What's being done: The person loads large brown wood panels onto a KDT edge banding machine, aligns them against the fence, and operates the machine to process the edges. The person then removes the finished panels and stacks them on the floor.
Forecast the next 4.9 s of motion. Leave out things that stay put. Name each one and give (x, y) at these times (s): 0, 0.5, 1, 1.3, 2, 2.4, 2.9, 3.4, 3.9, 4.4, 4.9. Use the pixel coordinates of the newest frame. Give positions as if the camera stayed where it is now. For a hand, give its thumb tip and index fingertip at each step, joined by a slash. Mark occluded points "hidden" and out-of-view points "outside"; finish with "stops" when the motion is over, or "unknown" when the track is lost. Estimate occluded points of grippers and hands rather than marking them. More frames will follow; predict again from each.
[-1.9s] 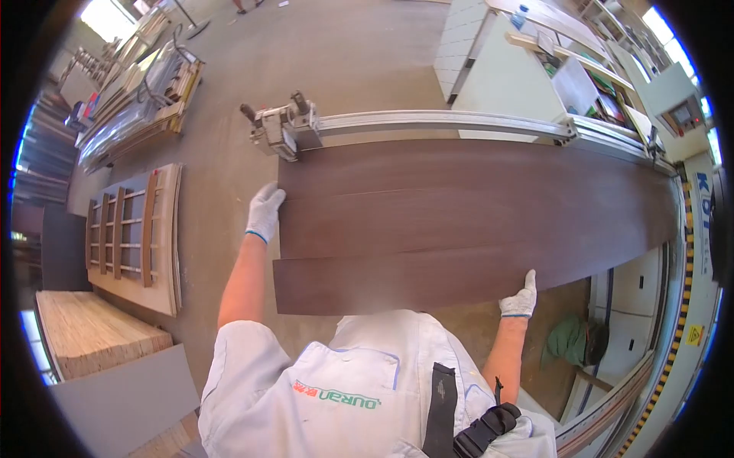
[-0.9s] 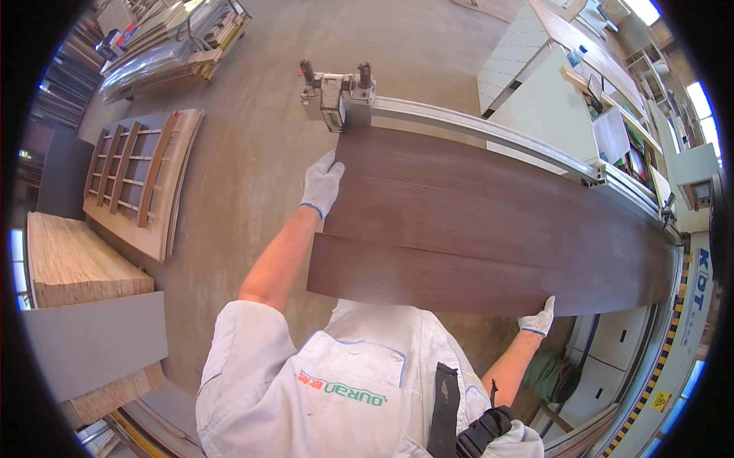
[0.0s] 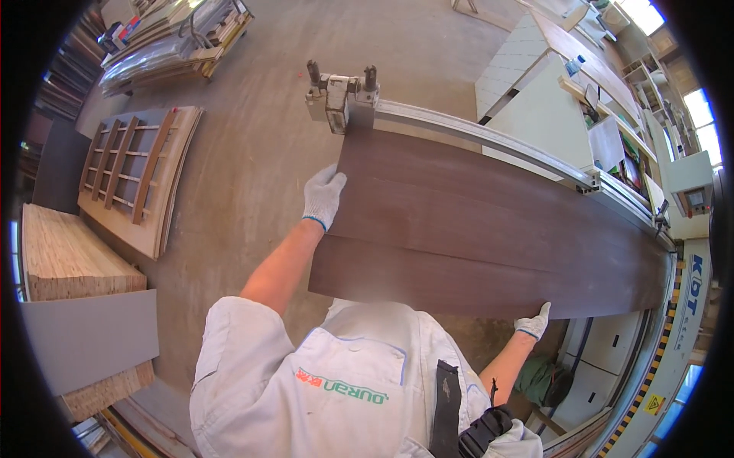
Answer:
left hand: (343, 176)/(344, 166) (339, 182)/(339, 172) (344, 182)/(339, 172) (424, 251)/(424, 215) (326, 248)/(324, 230) (331, 250)/(331, 230) (347, 171)/(348, 175) stops

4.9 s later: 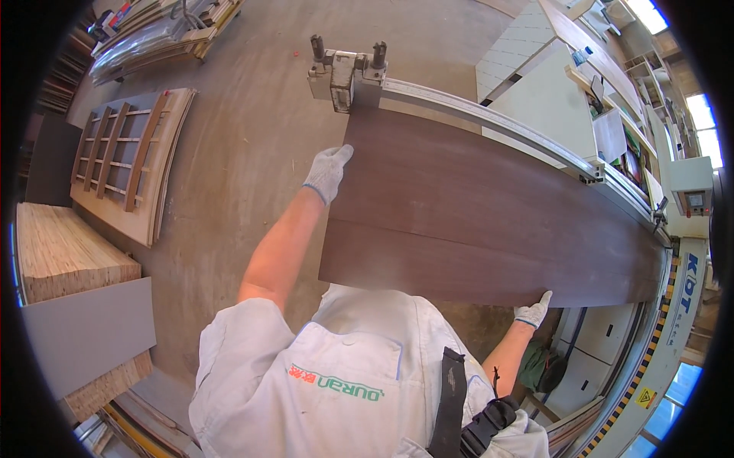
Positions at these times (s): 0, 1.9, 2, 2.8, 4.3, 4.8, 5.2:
long brown wood panel: (507, 169) (560, 155) stops
long brown wood panel: (486, 276) (482, 272) (487, 272) (667, 310) stops
small wood offcuts: hidden hidden hidden hidden hidden (642, 305) (604, 354)
left hand: (348, 147)/(351, 152) (366, 228)/(357, 196) (383, 234)/(379, 201) (575, 331)/(588, 314) (613, 302)/(630, 278) (618, 298)/(632, 275) (620, 297)/(634, 278)
right hand: (550, 289)/(539, 282) (546, 294)/(531, 289) (545, 294)/(530, 298) (573, 368)/(569, 361) (651, 294)/(651, 296) (638, 311)/(643, 310) (602, 355)/(604, 357)

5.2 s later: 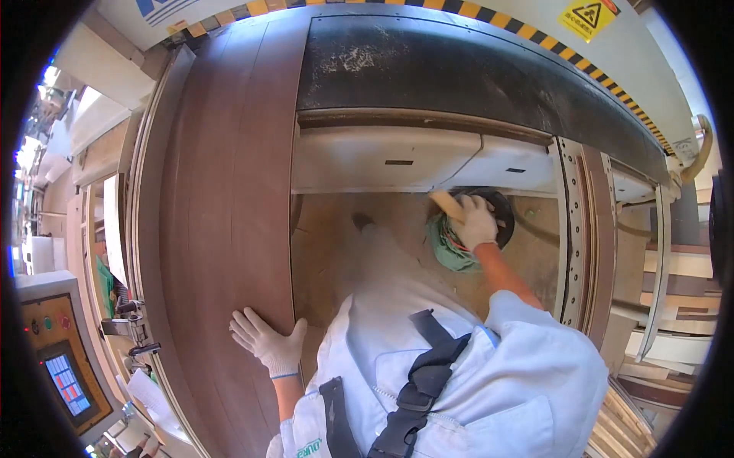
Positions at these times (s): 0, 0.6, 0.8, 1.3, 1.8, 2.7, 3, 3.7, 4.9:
left hand: (297, 325)/(245, 309) (125, 312)/(85, 325) (92, 310)/(63, 324) (133, 303)/(105, 307) (305, 332)/(254, 340) (303, 329)/(254, 348) (319, 362)/(291, 395) (428, 405)/(429, 411) outside
right hand: (450, 220)/(458, 198) (274, 271)/(250, 243) (272, 274)/(251, 245) (271, 271)/(249, 243) (271, 276)/(248, 243) (230, 286)/(212, 259) (297, 371)/(269, 376) (253, 424)/(228, 407) (229, 416)/(206, 397)

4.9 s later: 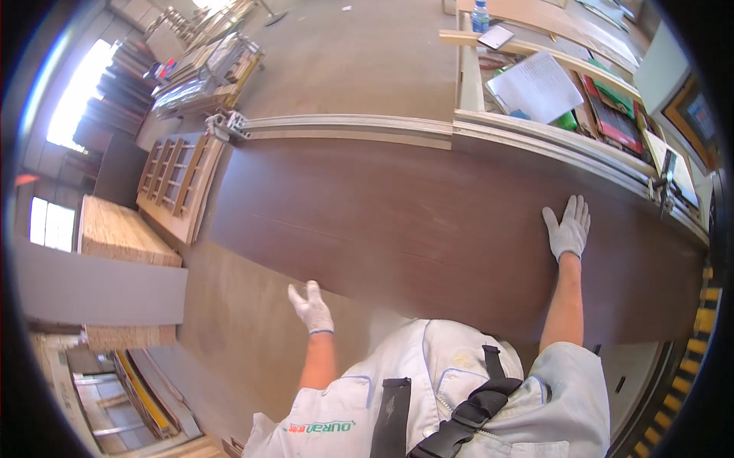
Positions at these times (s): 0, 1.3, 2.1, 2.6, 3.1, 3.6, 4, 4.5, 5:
long brown wood panel: (430, 227) (430, 227) (430, 227) (430, 227) (430, 227) (430, 227) (448, 243) (471, 264) (416, 275)
long brown wood panel: (407, 286) (416, 279) (424, 279) (420, 276) (432, 269) (440, 240) (446, 236) (473, 266) (419, 277)
left hand: (310, 283)/(290, 284) (266, 244)/(279, 240) (265, 242)/(278, 239) (262, 247)/(276, 244) (243, 229)/(256, 223) (276, 211)/(285, 221) (275, 205)/(285, 201) (224, 226)/(240, 218) (243, 243)/(253, 239)

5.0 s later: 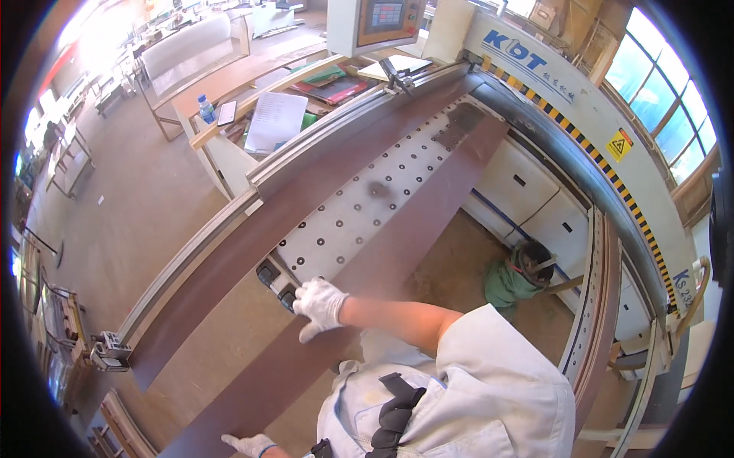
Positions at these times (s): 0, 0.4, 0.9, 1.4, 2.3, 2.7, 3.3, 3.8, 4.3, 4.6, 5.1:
long brown wood panel: (270, 215) (270, 215) (270, 215) (270, 215) (270, 215) (269, 233) (280, 342) (386, 322) (513, 263) (480, 403) (393, 290)
long brown wood panel: (335, 300) (337, 337) (345, 274) (353, 215) (354, 305) (351, 313) stops
long brown wood panel: (339, 307) (352, 355) hidden (434, 298) (346, 284) (418, 214) stops
left hand: (220, 432)/(223, 424) outside outside/(275, 448) (280, 448)/(258, 445) (255, 303)/(238, 304) (202, 312)/(204, 307) outside outside outside/(284, 446) unknown
right hand: (305, 339)/(307, 310) (316, 419)/(315, 377) (652, 410)/(525, 388) (448, 300)/(412, 292) (430, 210)/(447, 212) (410, 198)/(429, 185) (367, 240)/(354, 237) (431, 348)/(408, 321) (568, 345)/(555, 306) (520, 398)/(508, 360) (362, 316)/(369, 278)

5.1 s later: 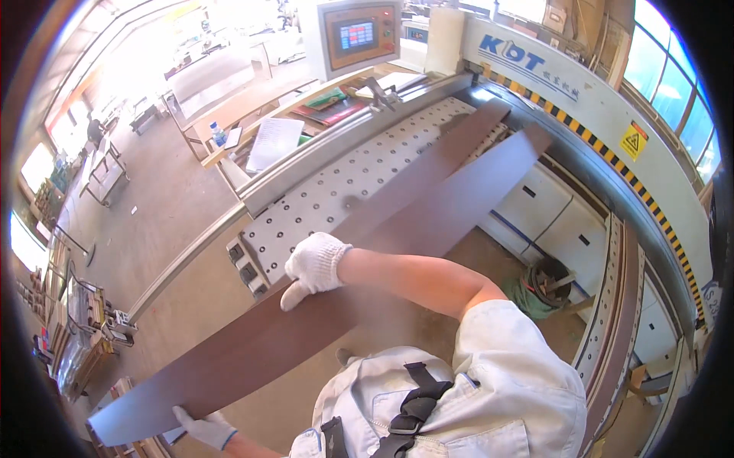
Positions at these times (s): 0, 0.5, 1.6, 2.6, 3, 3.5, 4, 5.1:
long brown wood panel: (333, 292) (324, 256) (278, 257) (283, 237) stops
long brown wood panel: (345, 323) (345, 323) (345, 323) (352, 283) (359, 277) (350, 245) (350, 245) (294, 314)
long brown wood panel: (373, 212) (373, 212) (373, 212) (322, 248) (342, 257) (331, 227) (306, 222) (245, 273)
left hand: (175, 411)/(175, 398) (215, 349)/(217, 342) (238, 281)/(240, 283) (279, 355)/(255, 313) (288, 354)/(268, 313) (265, 334)/(252, 291) (265, 303)/(250, 271) (216, 364)/(190, 364)
right hand: (287, 308)/(307, 278) (304, 215)/(317, 204) (362, 192)/(347, 159) (353, 219)/(363, 212) (393, 205)/(411, 190) (392, 199)/(423, 189) (381, 184)/(408, 174) (408, 214)/(434, 212)

